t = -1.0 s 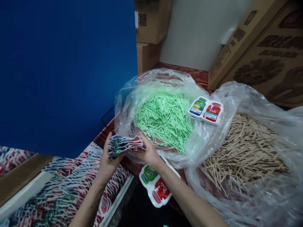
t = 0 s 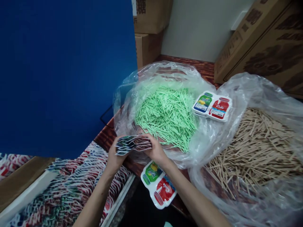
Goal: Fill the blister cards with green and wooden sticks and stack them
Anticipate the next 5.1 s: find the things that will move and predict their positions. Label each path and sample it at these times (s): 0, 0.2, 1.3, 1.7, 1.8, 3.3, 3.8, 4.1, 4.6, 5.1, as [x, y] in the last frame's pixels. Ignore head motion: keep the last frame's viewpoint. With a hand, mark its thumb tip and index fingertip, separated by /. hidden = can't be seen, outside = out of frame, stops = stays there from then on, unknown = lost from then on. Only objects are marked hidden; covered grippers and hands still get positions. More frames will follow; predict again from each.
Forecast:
stack of green and red printed pouches: [134, 144] [133, 143] outside [81, 197] [81, 199] [82, 188] [77, 197] stops
left hand: [132, 147]/[127, 136] [134, 146]/[131, 138] outside/[39, 220] [98, 206]/[96, 203] [99, 204]/[97, 201] [80, 182]/[76, 182] unknown
right hand: [138, 148]/[138, 138] [139, 146]/[138, 138] [126, 182]/[120, 177] [127, 184]/[120, 180] [125, 185]/[118, 181] [138, 189]/[132, 183] [147, 129]/[150, 127] [145, 125]/[146, 123] [145, 130]/[146, 127] [164, 122]/[164, 124]

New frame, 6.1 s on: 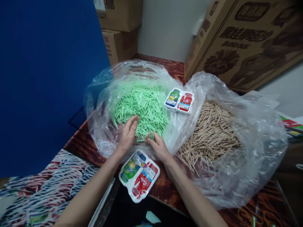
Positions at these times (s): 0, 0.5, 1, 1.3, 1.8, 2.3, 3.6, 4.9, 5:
green and red printed pouch: [139, 175] [139, 175] [142, 176] [140, 175] [134, 172] [136, 169] [167, 173] [173, 186] [172, 186]
small bunch of green sticks: [151, 136] [153, 144] [156, 151] [155, 153] [156, 154] [158, 154] hidden hidden hidden
left hand: [136, 123]/[139, 116] [142, 147]/[145, 140] [139, 163]/[133, 157] [134, 158]/[131, 161] [126, 158]/[130, 154] [127, 155]/[130, 155] [157, 152]/[160, 149] [174, 184]/[171, 180] [173, 189]/[169, 179]
right hand: [148, 137]/[147, 137] [150, 146]/[146, 146] [153, 152]/[146, 149] [154, 154]/[146, 151] [155, 155]/[147, 151] [157, 154]/[148, 151] [170, 156]/[164, 150] [181, 174]/[188, 185] [177, 174]/[186, 187]

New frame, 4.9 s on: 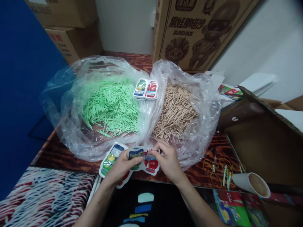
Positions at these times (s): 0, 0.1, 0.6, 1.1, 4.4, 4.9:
green and red printed pouch: [143, 160] [143, 161] [140, 159] [137, 157] hidden hidden
small bunch of brown sticks: hidden hidden hidden [167, 129] [161, 144] [155, 131]
left hand: [144, 159]/[144, 157] [145, 163]/[143, 157] [141, 156]/[139, 161] [139, 156]/[136, 161] unknown
right hand: [150, 149]/[156, 156] [145, 150]/[153, 158] [161, 131]/[165, 134] [164, 128]/[168, 132] [158, 144]/[155, 145] [152, 130]/[153, 128]

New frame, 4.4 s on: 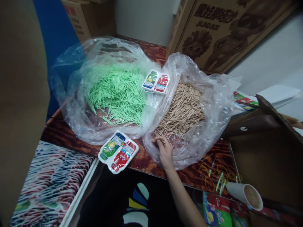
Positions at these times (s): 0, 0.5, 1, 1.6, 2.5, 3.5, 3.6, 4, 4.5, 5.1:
green and red printed pouch: hidden hidden [127, 131] [135, 144] [129, 137] [134, 142] [136, 143] [144, 147] [140, 144] [132, 144]
small bunch of brown sticks: [161, 140] [158, 127] [161, 136] [162, 143] [161, 144] [156, 136] [160, 138] [163, 129] [154, 134] hidden
right hand: [158, 139]/[156, 140] [155, 125]/[156, 123] [166, 130]/[166, 131] [159, 142]/[155, 144] [159, 142]/[155, 144] [156, 137]/[156, 138] [160, 133]/[160, 135] [166, 123]/[165, 124] [151, 136]/[149, 129] [145, 135]/[138, 137]

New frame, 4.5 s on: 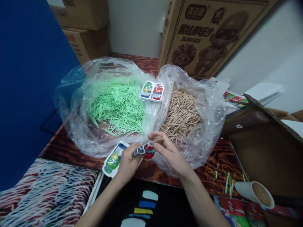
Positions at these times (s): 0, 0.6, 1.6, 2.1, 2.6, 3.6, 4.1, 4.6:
green and red printed pouch: [144, 151] [137, 152] [128, 161] [90, 135] [84, 124] stops
small bunch of green sticks: hidden hidden hidden hidden [136, 113] [134, 118] [140, 124] [146, 141]
left hand: [144, 152]/[146, 152] [135, 149]/[136, 151] [123, 158]/[122, 163] [88, 134]/[88, 132] [81, 123]/[69, 118] [134, 136]/[135, 136] [126, 133]/[128, 133] [134, 147]/[138, 145]
right hand: [155, 142]/[152, 136] [148, 142]/[142, 145] [114, 128]/[114, 122] [124, 111]/[124, 114] [131, 112]/[134, 116] [132, 116]/[133, 116] [136, 120]/[136, 118] [140, 141]/[140, 141]

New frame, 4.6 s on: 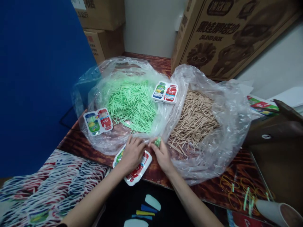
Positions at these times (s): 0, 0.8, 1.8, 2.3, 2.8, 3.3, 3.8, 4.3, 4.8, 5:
green and red printed pouch: [133, 164] [134, 162] [132, 163] [128, 160] [131, 158] [130, 157] [131, 160] [127, 159] [136, 157] [143, 160]
small bunch of green sticks: [157, 143] [151, 133] [152, 125] [154, 137] [156, 141] [155, 142] [155, 138] [148, 131] [143, 126] [148, 129]
left hand: [145, 148]/[149, 146] [132, 155]/[131, 150] [123, 151]/[125, 152] [117, 150]/[123, 142] [122, 146]/[120, 140] [122, 147]/[121, 149] [121, 148]/[125, 146] [120, 148]/[120, 152] [124, 148]/[127, 151] [133, 149]/[135, 155]
right hand: [151, 142]/[151, 142] [148, 135]/[144, 134] [147, 125]/[143, 125] [150, 137]/[145, 136] [152, 141]/[146, 137] [151, 142]/[146, 138] [152, 138]/[147, 139] [133, 128]/[130, 129] [139, 119]/[139, 119] [145, 123]/[144, 122]

